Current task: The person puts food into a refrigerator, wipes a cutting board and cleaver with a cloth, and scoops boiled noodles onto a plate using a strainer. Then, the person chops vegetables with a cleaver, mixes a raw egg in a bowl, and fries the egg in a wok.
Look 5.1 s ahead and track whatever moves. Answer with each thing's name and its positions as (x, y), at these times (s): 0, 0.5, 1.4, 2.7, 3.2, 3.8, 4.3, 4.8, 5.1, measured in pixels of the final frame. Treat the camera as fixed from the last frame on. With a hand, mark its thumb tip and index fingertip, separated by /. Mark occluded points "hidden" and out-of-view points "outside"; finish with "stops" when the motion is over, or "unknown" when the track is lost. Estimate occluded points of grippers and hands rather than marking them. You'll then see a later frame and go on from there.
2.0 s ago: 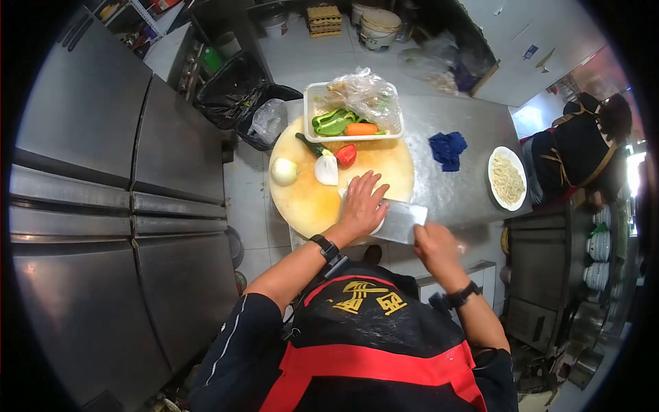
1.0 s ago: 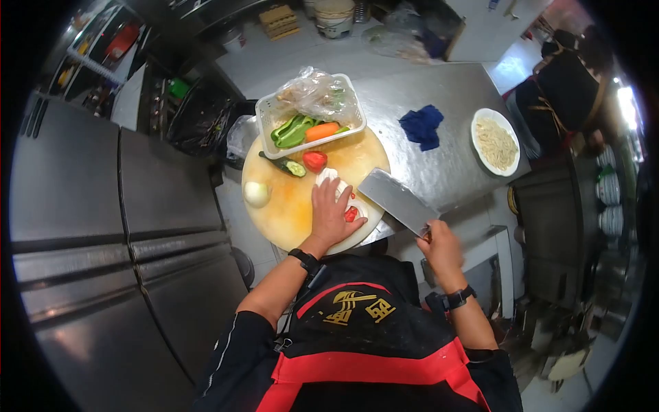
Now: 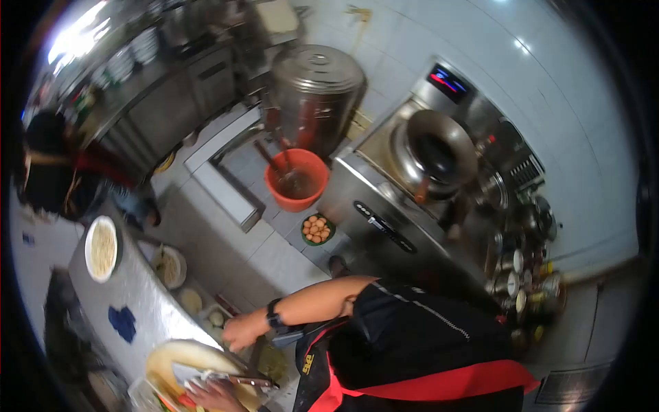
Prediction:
brown egg: hidden hidden hidden hidden hidden (414, 126) (479, 197) (500, 247) (501, 239)
curved swivel faucet: hidden (514, 128) (514, 128) (514, 128) (517, 141) (521, 156) stops
left hand: (205, 380)/(187, 380) (329, 259)/(326, 245) (370, 228)/(371, 225) (296, 238)/(294, 234) unknown
right hand: (234, 347)/(238, 339) (466, 214)/(469, 218) (447, 258)/(445, 261) (497, 203)/(500, 207) unknown

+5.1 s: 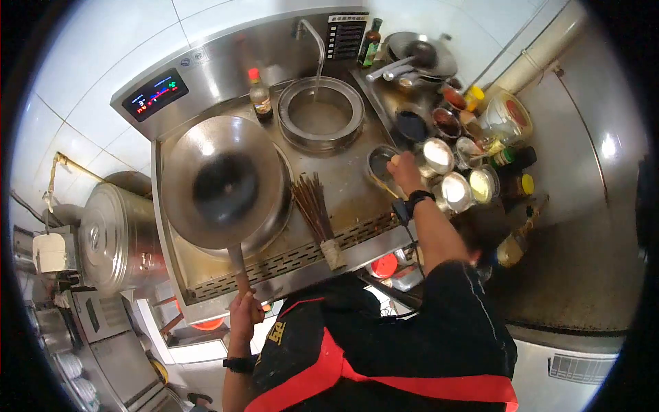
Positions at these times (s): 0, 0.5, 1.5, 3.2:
brown egg: (391, 164) (394, 157) (393, 194) (387, 315)
right hand: (390, 163)/(402, 155) (390, 159)/(401, 153) (390, 194)/(398, 192) (379, 308)/(391, 298)

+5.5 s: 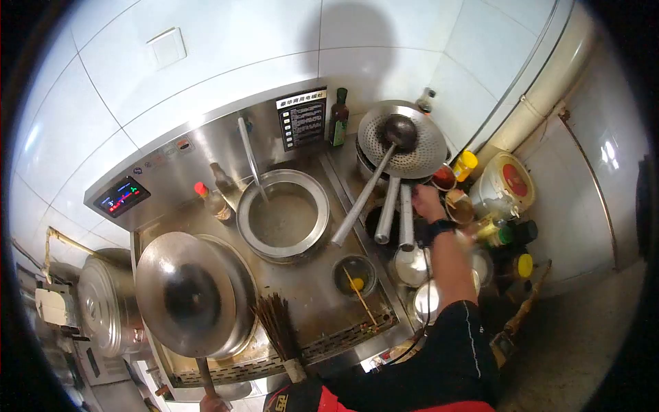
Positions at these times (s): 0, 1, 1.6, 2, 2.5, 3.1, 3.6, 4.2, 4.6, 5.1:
bamboo wok brush: (280, 335) (280, 335) (280, 335) (280, 335) (280, 335) (280, 335) (280, 335) (226, 327) (174, 299) (187, 326)
long steel ladle: (375, 177) (339, 219) (280, 286) (258, 330) (199, 365) (276, 326) (299, 330) outside stops
left hand: (220, 400)/(221, 399) (212, 400)/(218, 395) (210, 398)/(219, 394) (225, 406)/(233, 404) (260, 370)/(259, 370) (265, 375)/(267, 374) (209, 408)/(220, 406) (207, 396)/(211, 398) (211, 398)/(214, 400) (212, 403)/(213, 399)
right hand: (414, 190)/(416, 187) (329, 254)/(332, 253) (297, 305)/(300, 309) (299, 334)/(289, 337) outside/(247, 402) (334, 383)/(330, 366) (331, 374)/(337, 358) (252, 378)/(242, 350) (190, 335)/(173, 309) (199, 353)/(181, 331)

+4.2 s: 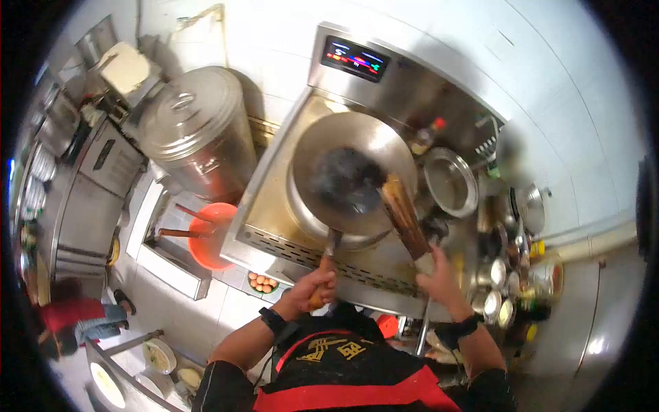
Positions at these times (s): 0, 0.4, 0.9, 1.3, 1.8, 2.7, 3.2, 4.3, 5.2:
wok with wooden handle: (354, 173) (352, 170) (349, 172) (349, 172) (352, 174) (381, 167) (393, 180) (356, 176) (368, 170)
bamboo wok brush: (407, 221) (337, 167) (340, 196) (336, 192) (334, 198) (411, 272) stops
long steel ladle: (432, 257) (432, 257) (432, 257) (432, 257) (432, 257) (432, 257) (450, 269) (530, 240) (579, 260)
left hand: (333, 270)/(330, 274) (339, 274)/(334, 278) (342, 279)/(338, 276) (338, 270)/(337, 274) (338, 273)/(334, 275) (346, 293)/(339, 285) (338, 295)/(329, 282) (325, 272)/(320, 275) (531, 235)/(532, 248)
right hand: (423, 271)/(435, 243) (355, 204)/(354, 173) (372, 224)/(364, 195) (369, 224)/(361, 192) (366, 234)/(359, 200) (424, 313)/(435, 306) (417, 323)/(424, 320) (468, 303)/(466, 305) (552, 278)/(547, 278)

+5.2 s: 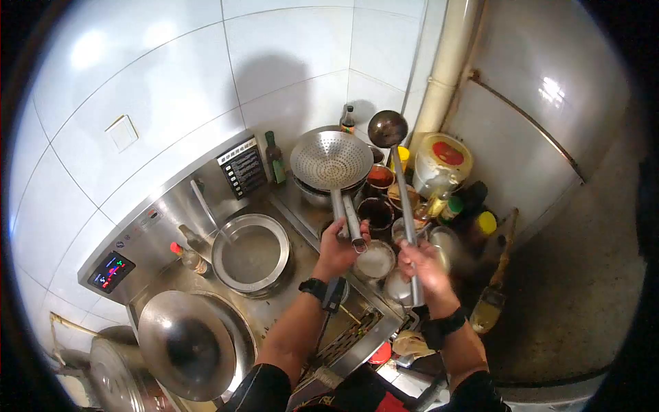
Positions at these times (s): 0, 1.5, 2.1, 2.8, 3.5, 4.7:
long steel ladle: (402, 196) (365, 194) (373, 215) (225, 366) (221, 381) (221, 381)
pair of perforated steel strainers: (332, 163) (314, 127) (322, 114) (323, 170) (323, 156) (323, 156)
wooden chopsticks: (350, 315) (350, 315) (350, 315) (338, 307) (327, 298) (340, 295)
left hand: (338, 215)/(359, 218) (279, 215)/(322, 205) (293, 210)/(330, 207) (310, 236)/(337, 239) outside (294, 408)/(289, 409)
right hand: (405, 240)/(400, 242) (373, 189)/(369, 195) (397, 232)/(386, 237) (300, 385)/(293, 380) (335, 320)/(335, 306) (347, 311)/(347, 302)

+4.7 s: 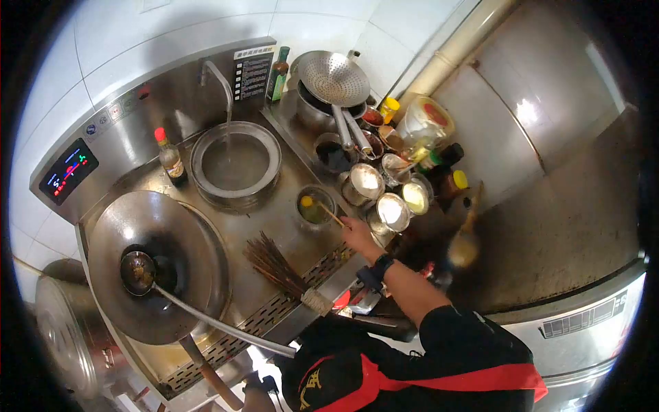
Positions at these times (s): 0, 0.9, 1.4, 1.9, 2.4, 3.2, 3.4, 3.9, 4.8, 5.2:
small steel bowl: (315, 205) (315, 205) (315, 205) (315, 205) (194, 287) outside outside (160, 411) (159, 405) (156, 400)
wooden chopsticks: (329, 212) (333, 211) (337, 215) (354, 203) (233, 304) outside outside outside outside outside
left hand: (258, 354)/(252, 356) (183, 411)/(180, 409) (299, 225)/(296, 227) (305, 219)/(305, 218) (203, 319)/(204, 314) outside outside outside outside outside
right hand: (340, 227)/(338, 220) (340, 224)/(338, 218) (341, 228)/(334, 225) (355, 220)/(348, 217) (281, 297)/(262, 291) outside outside/(181, 411) outside/(188, 409) (200, 410)/(188, 405) (198, 407)/(187, 403)

